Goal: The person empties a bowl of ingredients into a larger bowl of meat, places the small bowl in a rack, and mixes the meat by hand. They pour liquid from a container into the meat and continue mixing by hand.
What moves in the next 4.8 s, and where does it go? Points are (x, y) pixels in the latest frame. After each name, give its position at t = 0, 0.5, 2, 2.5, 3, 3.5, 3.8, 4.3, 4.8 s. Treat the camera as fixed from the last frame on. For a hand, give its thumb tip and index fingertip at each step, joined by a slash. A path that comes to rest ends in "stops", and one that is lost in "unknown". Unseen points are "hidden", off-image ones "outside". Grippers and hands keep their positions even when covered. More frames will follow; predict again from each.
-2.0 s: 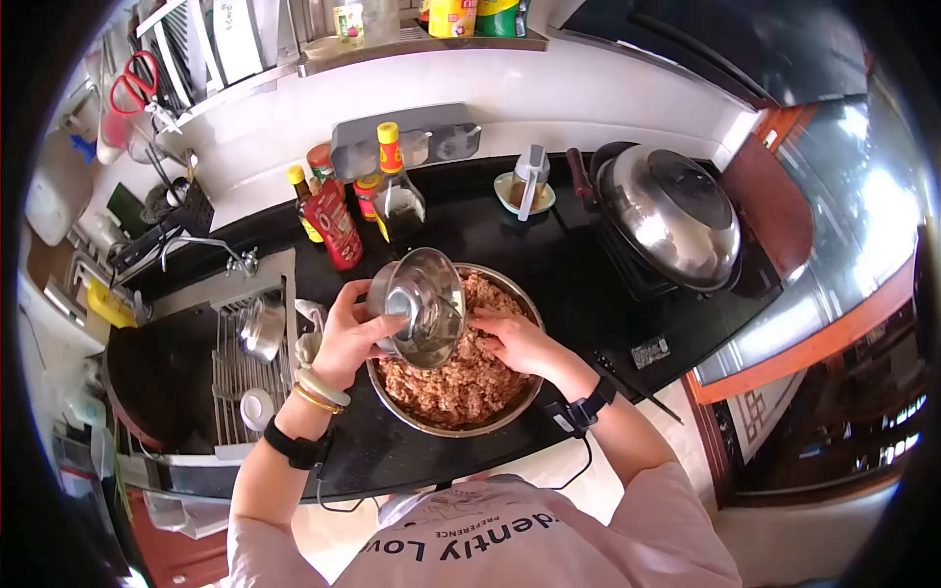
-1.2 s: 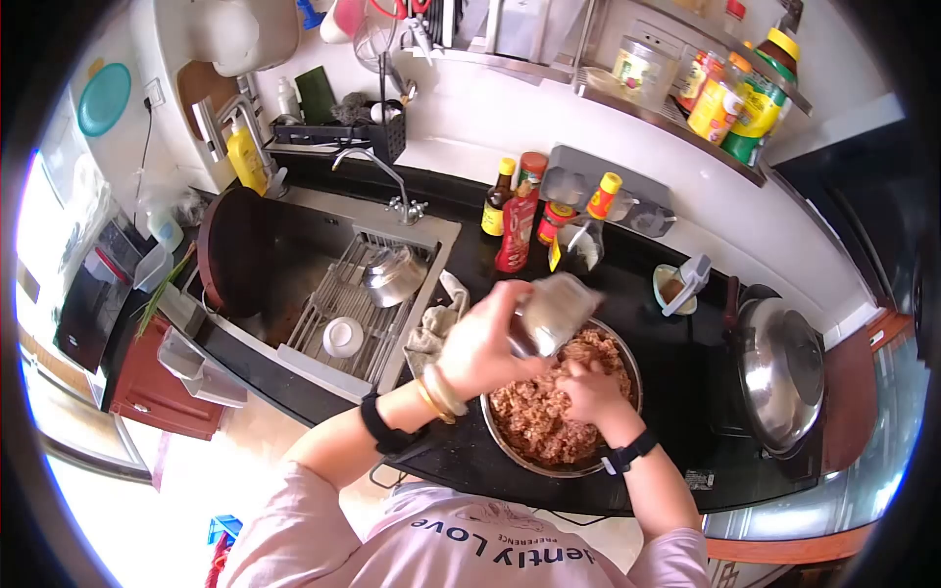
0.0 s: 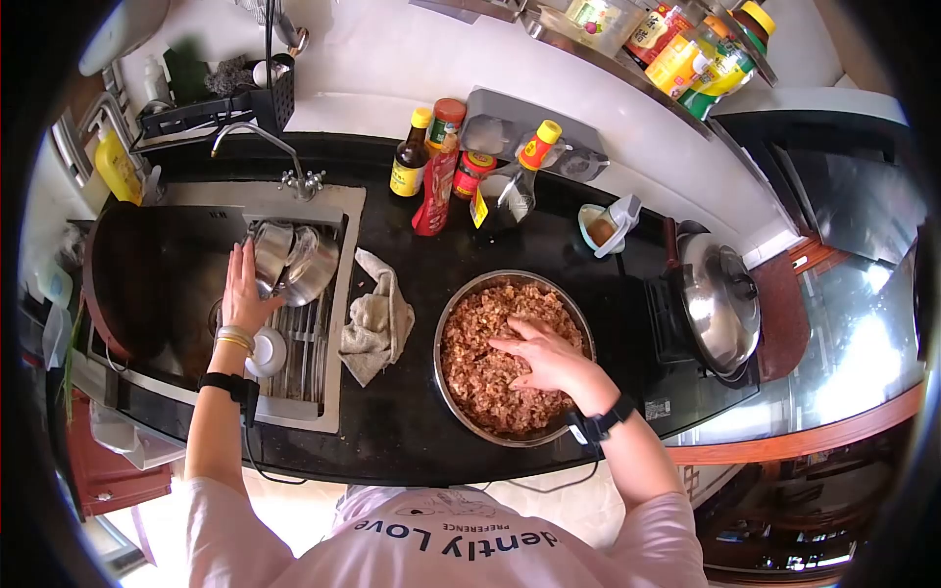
left hand: (276, 300)/(250, 240) (359, 288)/(353, 279) (487, 356)/(488, 355) (467, 357)/(472, 355) (467, 357)/(477, 351) (482, 369)/(477, 367) (468, 371)/(472, 368) (461, 373)/(463, 370) (457, 375)/(461, 372)
right hand: (519, 384)/(494, 343) (542, 344)/(545, 305) (542, 387)/(549, 333) (527, 376)/(507, 361) (504, 365)/(477, 349) (506, 381)/(483, 353) (507, 331)/(495, 291) (494, 329)/(473, 295) (485, 363)/(456, 334)

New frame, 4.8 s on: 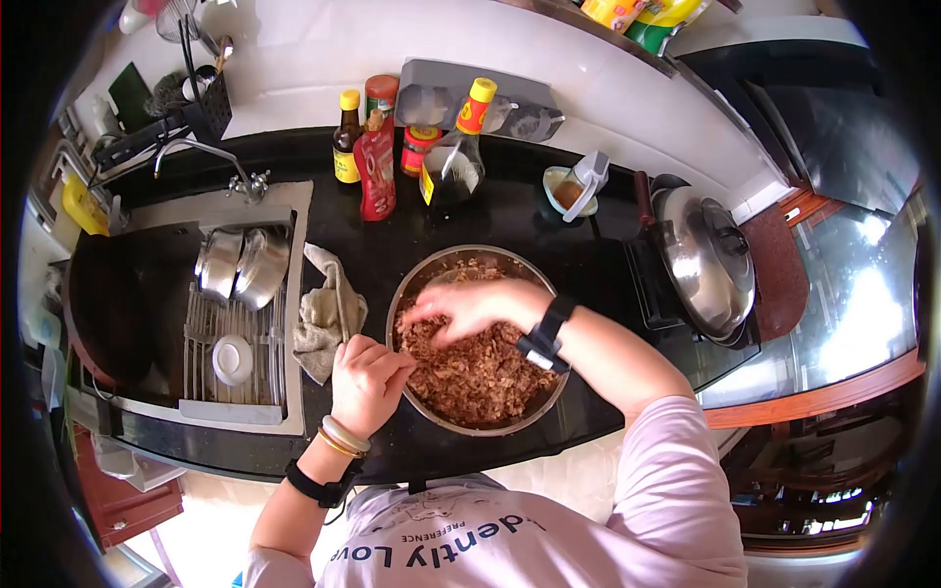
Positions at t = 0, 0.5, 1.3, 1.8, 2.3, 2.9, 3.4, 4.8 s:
left hand: (405, 367)/(407, 363) (406, 369)/(404, 364) (352, 398)/(351, 399) (324, 442)/(308, 420) (320, 443)/(308, 426) (318, 443)/(308, 427) (316, 443)/(305, 427) (318, 442)/(312, 431)
right hand: (440, 350)/(409, 320) (493, 362)/(480, 313) (511, 347)/(493, 299) (523, 387)/(495, 358) (482, 349)/(452, 325) (442, 342)/(416, 317) (449, 346)/(432, 327) (466, 377)/(450, 340)

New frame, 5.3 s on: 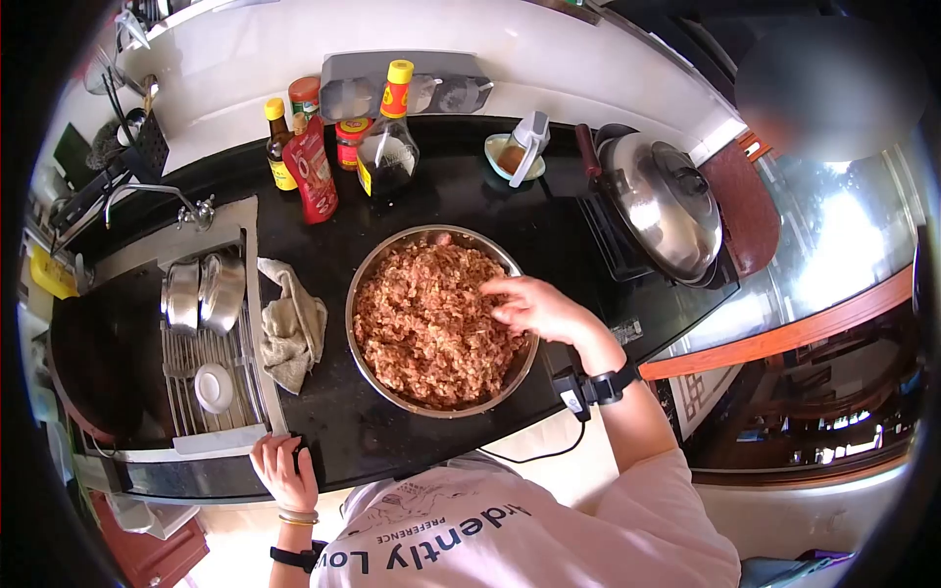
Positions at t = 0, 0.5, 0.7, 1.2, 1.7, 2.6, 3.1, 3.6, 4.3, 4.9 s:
right hand: (491, 319)/(482, 298) (439, 356)/(422, 329) (442, 371)/(426, 359) (470, 326)/(491, 291) (445, 357)/(425, 347) (434, 347)/(419, 324) (435, 357)/(409, 339) (443, 361)/(416, 320) (442, 248)/(435, 246) (460, 314)/(448, 304)

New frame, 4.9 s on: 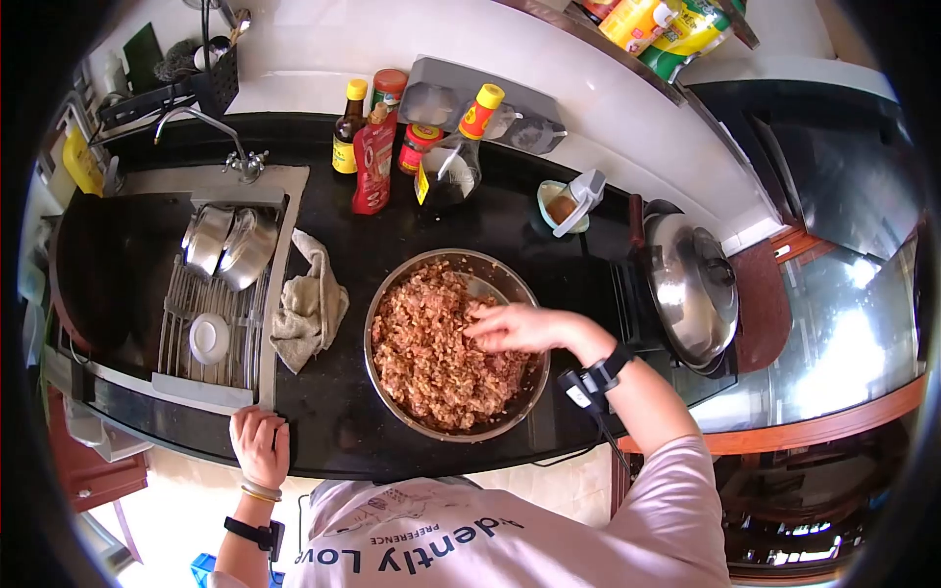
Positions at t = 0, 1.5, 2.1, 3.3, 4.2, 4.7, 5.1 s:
right hand: (481, 344)/(471, 331) (438, 275)/(438, 269) (462, 359)/(454, 346) (446, 371)/(430, 366) (445, 401)/(428, 401) (462, 414)/(457, 416) (456, 409)/(451, 409)

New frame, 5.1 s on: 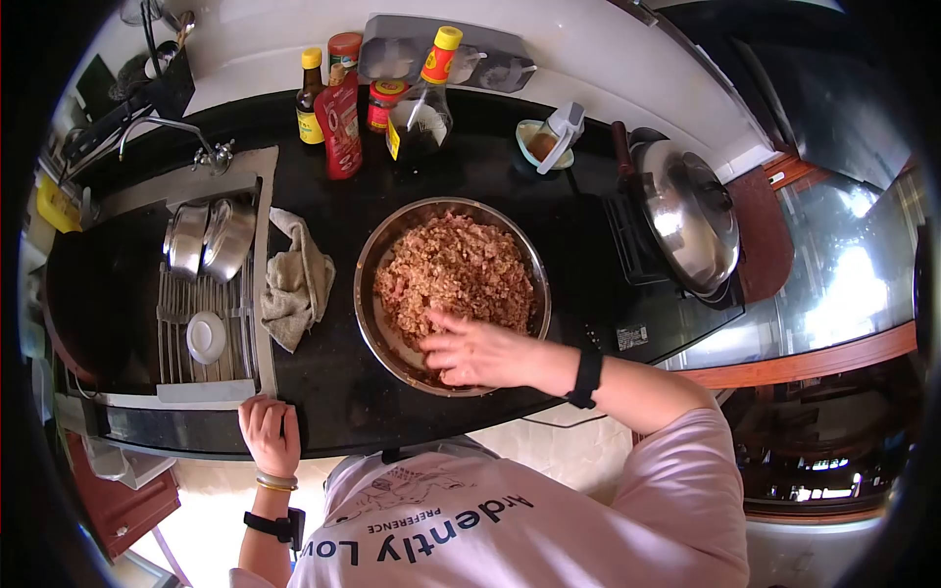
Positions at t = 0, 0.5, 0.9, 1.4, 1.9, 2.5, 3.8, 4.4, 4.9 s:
oil dispenser with gray lid and handle: (554, 137) (554, 137) (554, 137) (554, 137) (554, 137) (554, 137) (551, 129) (578, 203) (545, 301)
left hand: (286, 409)/(283, 410) (286, 410)/(283, 411) (288, 410)/(285, 411) (292, 412)/(289, 415) (294, 416)/(291, 418) (303, 384)/(294, 366) (547, 125)/(536, 141) (553, 181)/(526, 166) (537, 283)/(530, 258)
right hand: (458, 363)/(453, 363) (450, 359)/(458, 360) (506, 368)/(500, 369) (478, 354)/(453, 355) (471, 350)/(442, 341) (529, 310)/(520, 304) (650, 303)/(627, 294) (656, 299)/(641, 288) (647, 328)/(635, 315)

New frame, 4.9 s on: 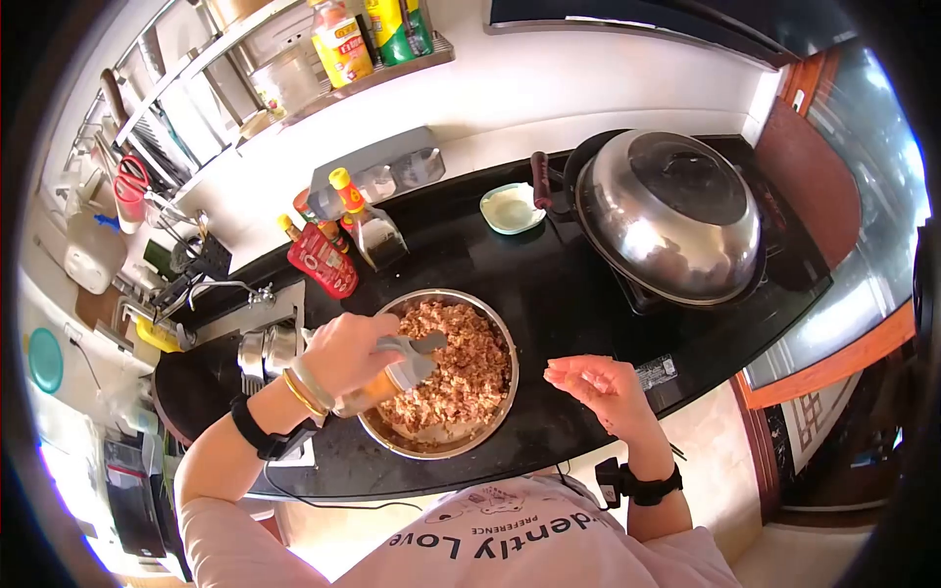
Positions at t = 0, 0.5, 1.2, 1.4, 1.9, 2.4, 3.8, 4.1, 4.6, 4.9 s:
oil dispenser with gray lid and handle: (384, 376) (330, 380) (411, 349) (376, 341) (319, 393) (334, 383) (511, 193) stops
left hand: (397, 361)/(391, 341) (350, 364)/(343, 348) (433, 333)/(425, 316) (399, 317)/(389, 302) (334, 369)/(324, 354) (344, 362)/(331, 355) (506, 191)/(501, 198) (492, 227)/(481, 214) (311, 476)/(286, 444) (292, 471)/(270, 446)
right hand: (564, 380)/(553, 367) (550, 380)/(541, 367) (559, 395)/(550, 378) (553, 395)/(543, 378) (509, 397)/(498, 379) (529, 397)/(519, 380) (639, 390)/(632, 366) (572, 390)/(562, 353) (432, 395)/(389, 393) (427, 415)/(383, 401)

